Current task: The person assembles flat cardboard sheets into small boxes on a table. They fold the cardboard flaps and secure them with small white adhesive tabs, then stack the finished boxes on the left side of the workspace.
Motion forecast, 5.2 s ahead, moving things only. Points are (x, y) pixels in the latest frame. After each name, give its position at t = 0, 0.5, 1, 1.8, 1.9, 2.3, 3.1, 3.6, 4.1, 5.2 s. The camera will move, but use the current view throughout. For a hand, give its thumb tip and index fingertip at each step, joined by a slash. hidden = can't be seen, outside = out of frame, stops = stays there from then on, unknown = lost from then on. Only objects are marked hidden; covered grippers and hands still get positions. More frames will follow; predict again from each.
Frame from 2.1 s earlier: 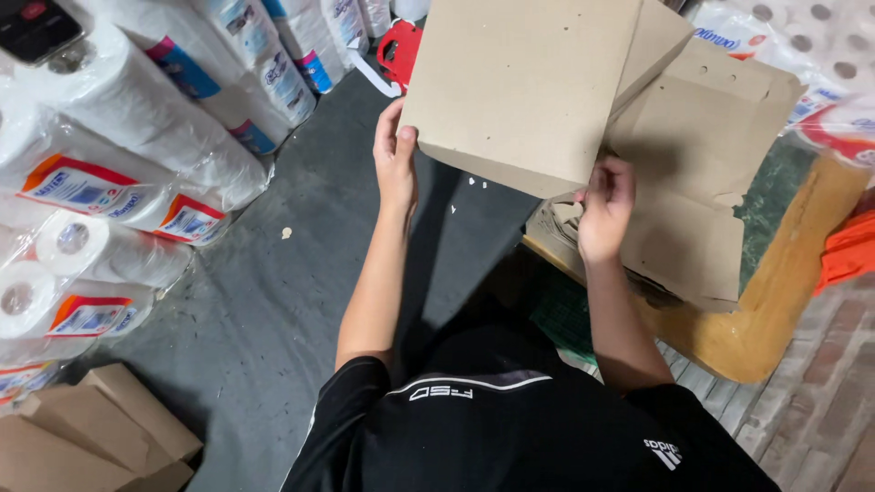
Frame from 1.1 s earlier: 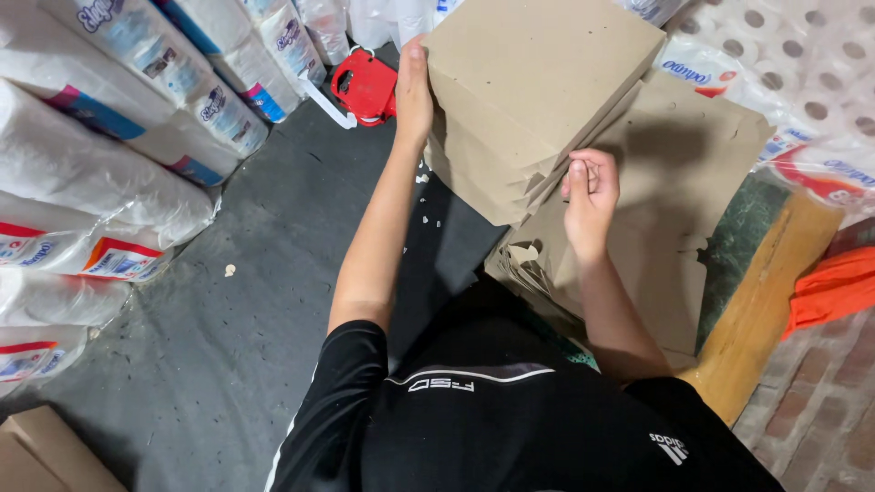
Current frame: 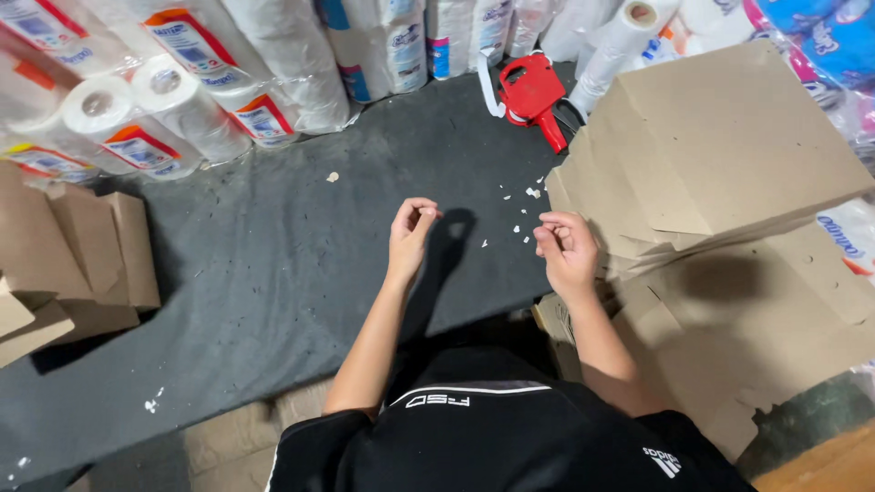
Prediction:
brown cardboard box: hidden outside outside outside outside outside (124, 194) (305, 202) (352, 216) (341, 219)
left hand: (432, 210)/(435, 205) (343, 237)/(347, 236) (180, 306)/(180, 302) outside outside outside (25, 318)/(28, 322) (255, 287)/(232, 269) (310, 281)/(293, 261) (314, 276)/(292, 258)
right hand: (543, 226)/(544, 217) (425, 230)/(418, 222) (288, 265)/(279, 262) (47, 304)/(15, 252) (30, 292)/outside (18, 294)/outside (277, 223)/(247, 182) (406, 252)/(398, 220) (434, 264)/(430, 243) (386, 238)/(385, 232)

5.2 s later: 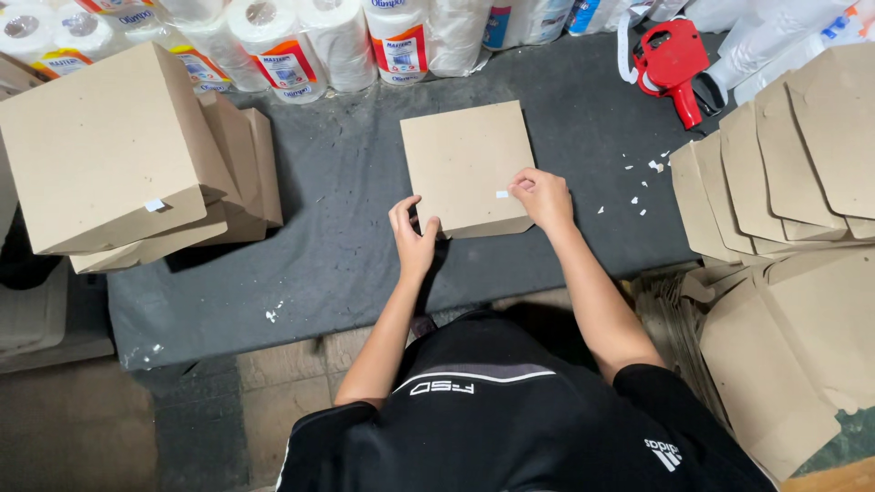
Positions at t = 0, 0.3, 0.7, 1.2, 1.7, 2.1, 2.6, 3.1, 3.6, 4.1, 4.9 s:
small white adhesive tab: (502, 194) (502, 194) (499, 196) (501, 198) (506, 201) (511, 206) (532, 207) (539, 218) (494, 236) (488, 236) (686, 190)
left hand: (435, 220)/(418, 199) (435, 220)/(419, 200) (437, 221)/(420, 200) (437, 222)/(421, 201) (437, 224)/(420, 202) (470, 212)/(467, 200) (509, 207)/(505, 205) (518, 211)/(511, 210) (508, 220)/(495, 218) (500, 223)/(501, 223) (593, 210)/(597, 204)
right hand: (514, 192)/(512, 186) (517, 185)/(516, 180) (510, 191)/(507, 187) (504, 187)/(502, 185) (502, 190)/(500, 189) (504, 194)/(502, 192) (516, 191)/(513, 187) (530, 193)/(523, 202) (500, 221)/(532, 229) (507, 220)/(538, 234) (589, 206)/(610, 223)

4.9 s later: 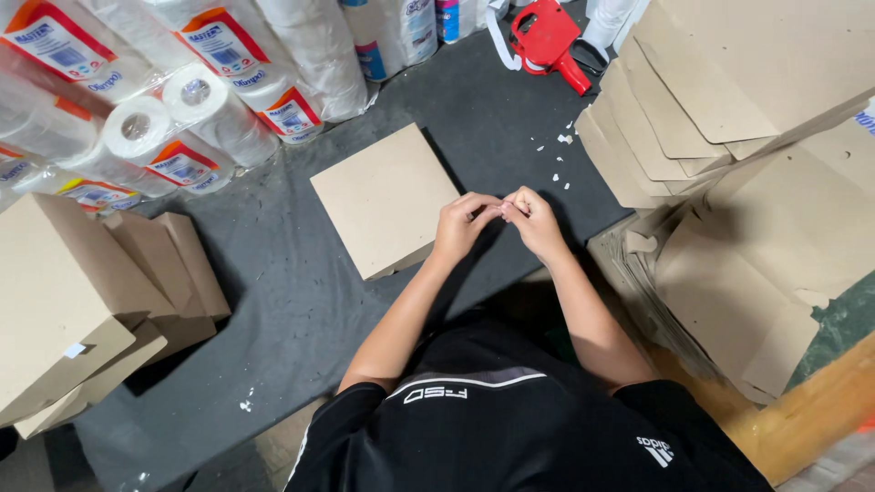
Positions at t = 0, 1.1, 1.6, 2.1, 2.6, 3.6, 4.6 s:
brown cardboard box: (386, 201) (386, 201) (386, 201) (389, 202) (426, 158) (803, 53) (579, 190)
left hand: (502, 210)/(503, 204) (543, 174)/(550, 165) (440, 198)/(440, 198) (358, 247)/(340, 244) (386, 224)/(359, 205) (653, 37)/outside (556, 90)/(543, 68)
right hand: (504, 204)/(527, 214) (565, 188)/(580, 197) (499, 194)/(515, 200) (465, 204)/(484, 207) (521, 183)/(543, 190) (787, 183)/(805, 208) (649, 175)/(664, 202)

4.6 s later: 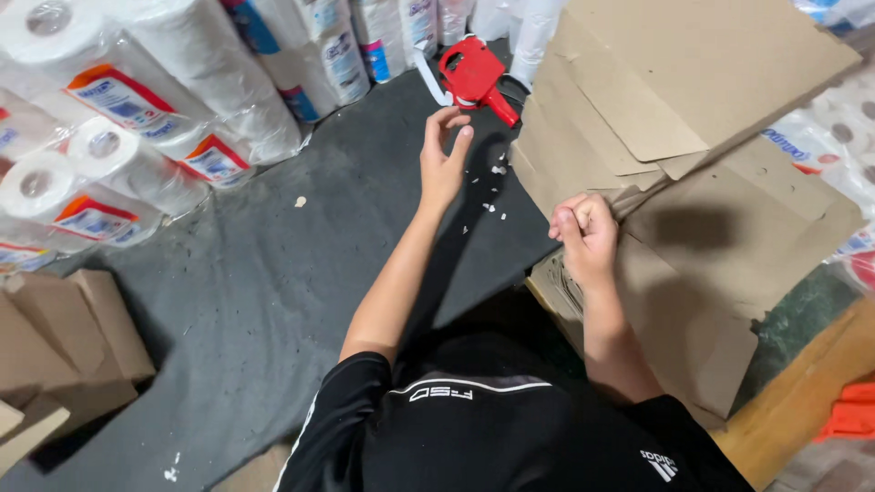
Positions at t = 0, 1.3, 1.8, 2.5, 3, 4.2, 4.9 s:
brown cardboard box: outside outside outside outside (83, 283) (299, 237) (286, 245)
small white adhesive tab: outside outside outside outside outside outside (308, 296)
left hand: (470, 127)/(457, 107) (141, 379)/(128, 383) outside outside (33, 415)/(11, 424) (266, 308)/(249, 310) (323, 297)/(311, 290)
right hand: (562, 207)/(580, 232) (248, 318)/(274, 314) (142, 378)/(162, 359) (90, 333)/(123, 327) (192, 256)/(210, 271) (385, 240)/(399, 246) (349, 282)/(359, 284)

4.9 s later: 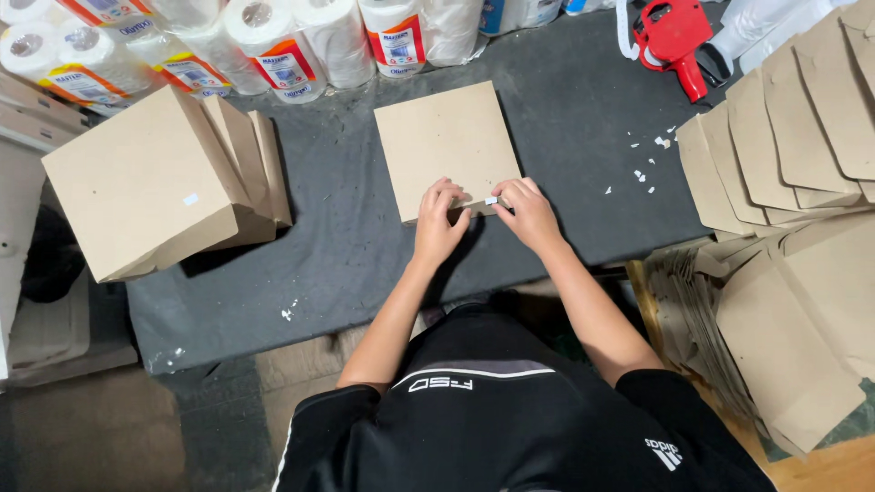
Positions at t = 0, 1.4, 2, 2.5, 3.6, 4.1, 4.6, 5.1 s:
brown cardboard box: (447, 150) (457, 151) (457, 151) (457, 151) (457, 151) (429, 162) (444, 165) (573, 105)
small white adhesive tab: (491, 201) (679, 178) (834, 169) outside hidden hidden hidden hidden
left hand: (469, 210)/(463, 200) (563, 206)/(569, 196) (617, 200)/(623, 198) (643, 200)/(651, 189) (549, 181)/(555, 176) (472, 202)/(473, 196) (399, 207)/(367, 197) (480, 179)/(462, 131)
right hand: (496, 205)/(511, 209) (562, 197)/(588, 207) (613, 198)/(637, 213) (642, 200)/(669, 210) (600, 179)/(618, 188) (510, 198)/(529, 199) (506, 206)/(526, 208) (625, 189)/(651, 205)

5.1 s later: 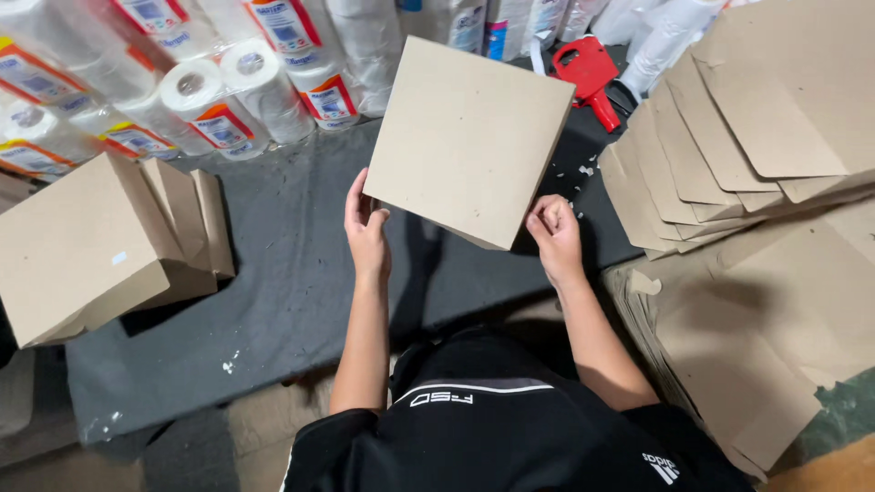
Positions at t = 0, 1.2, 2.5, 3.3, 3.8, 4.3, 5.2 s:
brown cardboard box: (468, 141) outside (822, 56) hidden hidden hidden hidden
brown cardboard box: (75, 249) (75, 249) (75, 249) (75, 249) (81, 249) (88, 244) (333, 182)
left hand: (389, 215)/(366, 171) (714, 53)/(689, 8) (458, 168)/(452, 156) (236, 268)/(226, 276) (115, 287)/(143, 301) (123, 267)/(141, 292) (290, 241)/(289, 236)
right hand: (531, 215)/(555, 227) (834, 246)/(829, 266) (564, 200)/(588, 221) (358, 238)/(383, 237) (297, 282)/(320, 275) (298, 278)/(320, 272) (421, 187)/(427, 202)

